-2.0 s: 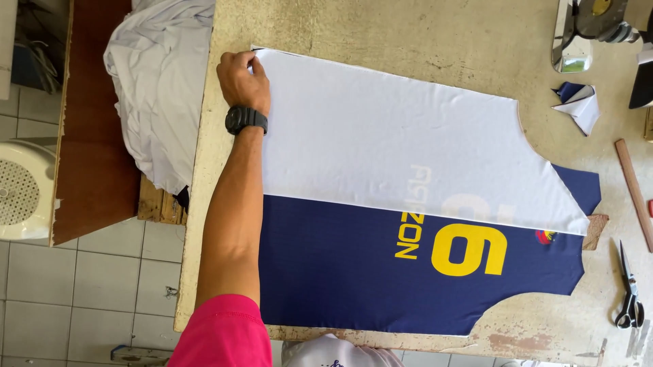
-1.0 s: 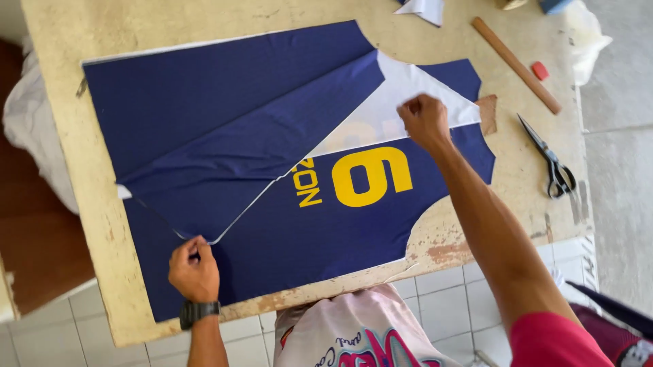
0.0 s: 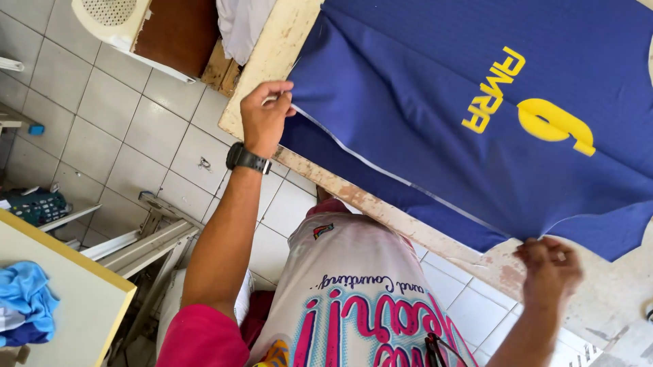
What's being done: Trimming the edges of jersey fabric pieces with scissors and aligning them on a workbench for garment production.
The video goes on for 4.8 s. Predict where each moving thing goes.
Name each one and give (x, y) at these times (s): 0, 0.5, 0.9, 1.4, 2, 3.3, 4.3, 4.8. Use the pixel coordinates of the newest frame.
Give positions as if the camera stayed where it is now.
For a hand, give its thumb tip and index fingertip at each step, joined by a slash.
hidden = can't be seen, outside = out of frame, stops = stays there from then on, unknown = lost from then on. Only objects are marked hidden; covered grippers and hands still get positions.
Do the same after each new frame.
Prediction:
navy AMARA 6 jersey back panels with white reverse: (485, 107) (478, 104) (481, 96) (470, 105) (470, 102) (565, 189) stops
left hand: (289, 96)/(292, 87) (268, 129)/(268, 123) (282, 121)/(278, 120) (266, 134)/(264, 134) (268, 133)/(264, 132) outside (434, 157)/(443, 143) (470, 222)/(469, 208)
right hand: (529, 243)/(541, 239) (486, 256)/(492, 258) (482, 254)/(489, 256) (480, 253)/(486, 255) (482, 253)/(489, 256) (454, 237)/(476, 236) (518, 240)/(539, 236) outside

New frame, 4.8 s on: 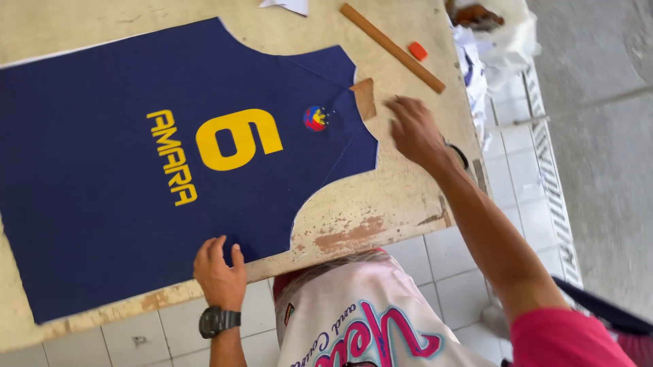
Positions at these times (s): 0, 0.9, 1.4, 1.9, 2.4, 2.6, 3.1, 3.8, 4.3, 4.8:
black-handled tailor scissors: (455, 155) (457, 130) (428, 76) (398, 82) (387, 89) (386, 89) (386, 89) (379, 102) (377, 106) (373, 112)
left hand: (237, 246)/(227, 237) (399, 156)/(370, 144) (405, 141)/(373, 130) stops
right hand: (398, 125)/(385, 107) (472, 153)/(459, 137) (454, 81)/(438, 70) (426, 74)/(410, 76) (416, 73)/(398, 77) (414, 76)/(399, 78) (414, 75)/(401, 76) (406, 92)/(392, 91) (405, 94)/(390, 94) (398, 104)/(385, 100)

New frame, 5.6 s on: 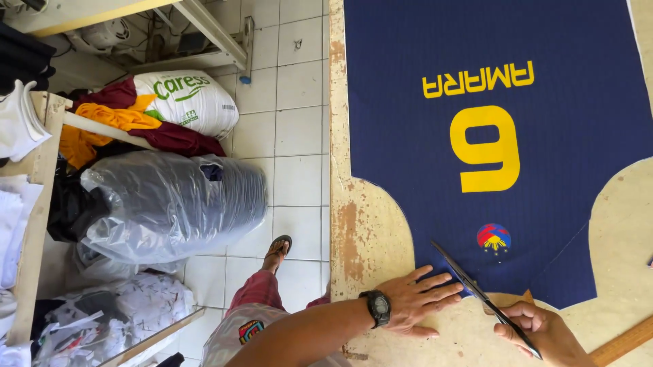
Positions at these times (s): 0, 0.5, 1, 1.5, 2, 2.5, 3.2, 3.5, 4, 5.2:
black-handled tailor scissors: (484, 298) (480, 295) (476, 296) (483, 295) (478, 289) (464, 276) (456, 264) (455, 264) (451, 279) outside
left hand: (435, 336)/(459, 297) (433, 336)/(459, 296) (439, 333)/(458, 295) (441, 329)/(463, 295) (441, 328)/(463, 294) (440, 329)/(463, 296) (441, 328)/(463, 295) (442, 328)/(463, 295) (441, 331)/(462, 297) (438, 307)/(450, 309)
right hand: (493, 330)/(494, 319) (492, 327)/(492, 316) (493, 331)/(496, 320) (487, 326)/(493, 306) (484, 324)/(492, 309) (471, 309)/(478, 293) (461, 294)/(469, 279) (458, 293)/(468, 280) (461, 315)/(468, 295) outside

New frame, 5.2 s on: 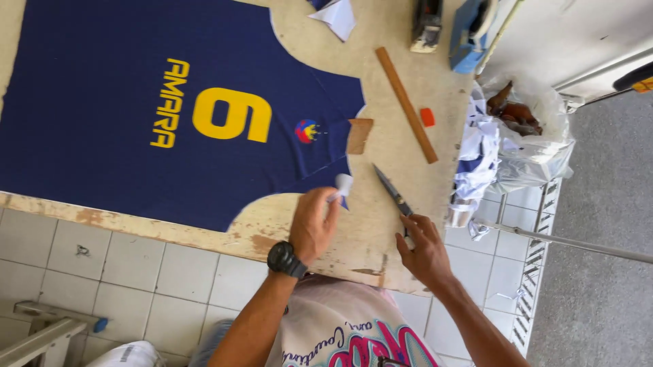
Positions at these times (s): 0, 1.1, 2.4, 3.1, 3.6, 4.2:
navy AMARA 6 jersey back panels with white reverse: (168, 110) (168, 110) (149, 102) (154, 102) (156, 106) (141, 103)
navy and white fabric offcut: (341, 190) (407, 123) stops
left hand: (338, 199)/(340, 191) (218, 219)/(223, 210) (107, 185)/(110, 173) (65, 181)/(72, 172) (50, 182)/(55, 172) (55, 172)/(61, 163)
right hand: (396, 237)/(397, 213) (374, 157)/(380, 152) (304, 163)/(304, 169) (309, 163)/(307, 167) (312, 161)/(308, 164) (259, 126)/(258, 122)

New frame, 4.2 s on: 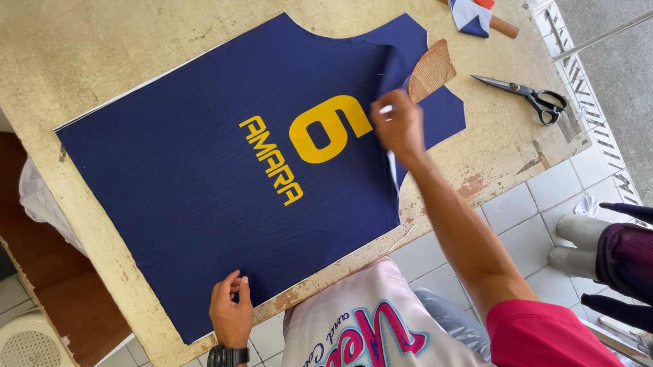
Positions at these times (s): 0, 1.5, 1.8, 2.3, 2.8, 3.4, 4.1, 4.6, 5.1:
navy AMARA 6 jersey back panels with white reverse: (250, 178) (243, 179) (223, 155) (218, 130) (226, 127) (226, 127) (220, 128) (219, 128) (247, 110)
left hand: (244, 282)/(238, 273) (227, 308)/(215, 293) (132, 295)/(128, 275) (92, 214)/(89, 206) (205, 342)/(198, 315) (156, 265)/(162, 268) (137, 221)/(123, 241) (119, 218)/(97, 222) (225, 166)/(212, 152)
right hand: (377, 111)/(376, 107) (345, 163)/(334, 150) (337, 152)/(323, 131) (304, 89)/(310, 83) (341, 170)/(343, 164) (345, 148)/(357, 145) (324, 127)/(344, 126) (318, 127)/(336, 126) (322, 121)/(340, 119)

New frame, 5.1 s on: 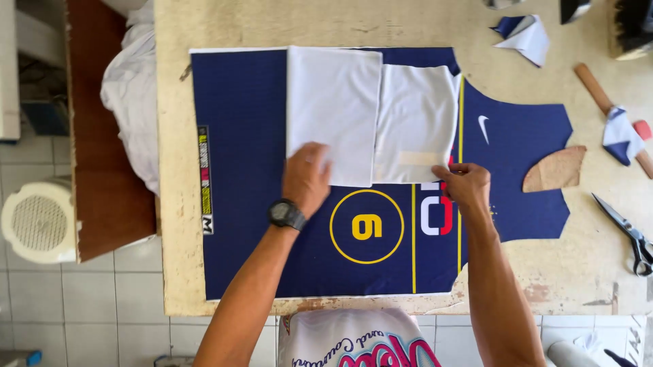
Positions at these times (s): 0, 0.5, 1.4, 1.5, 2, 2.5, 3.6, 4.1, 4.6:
navy AMARA 6 jersey back panels with white reverse: (367, 117) (356, 117) (349, 54) (352, 7) outside outside outside hidden hidden
brown cardboard neckline template: (555, 170) (555, 170) (555, 170) (555, 170) (555, 170) (555, 170) (633, 168) (635, 198) (635, 198)
left hand: (328, 163)/(327, 146) (301, 127)/(293, 127) (339, 9)/outside outside (279, 80)/(278, 67) (335, 268)/(328, 253) (328, 273)/(321, 255) (301, 275)/(298, 264) (215, 306)/(212, 301)
right hand: (437, 167)/(451, 172) (396, 141)/(404, 136) (399, 157)/(407, 144) (399, 157)/(407, 144) (399, 161)/(412, 145) (532, 216)/(558, 210) outside (456, 286)/(459, 282) (440, 293)/(447, 292)

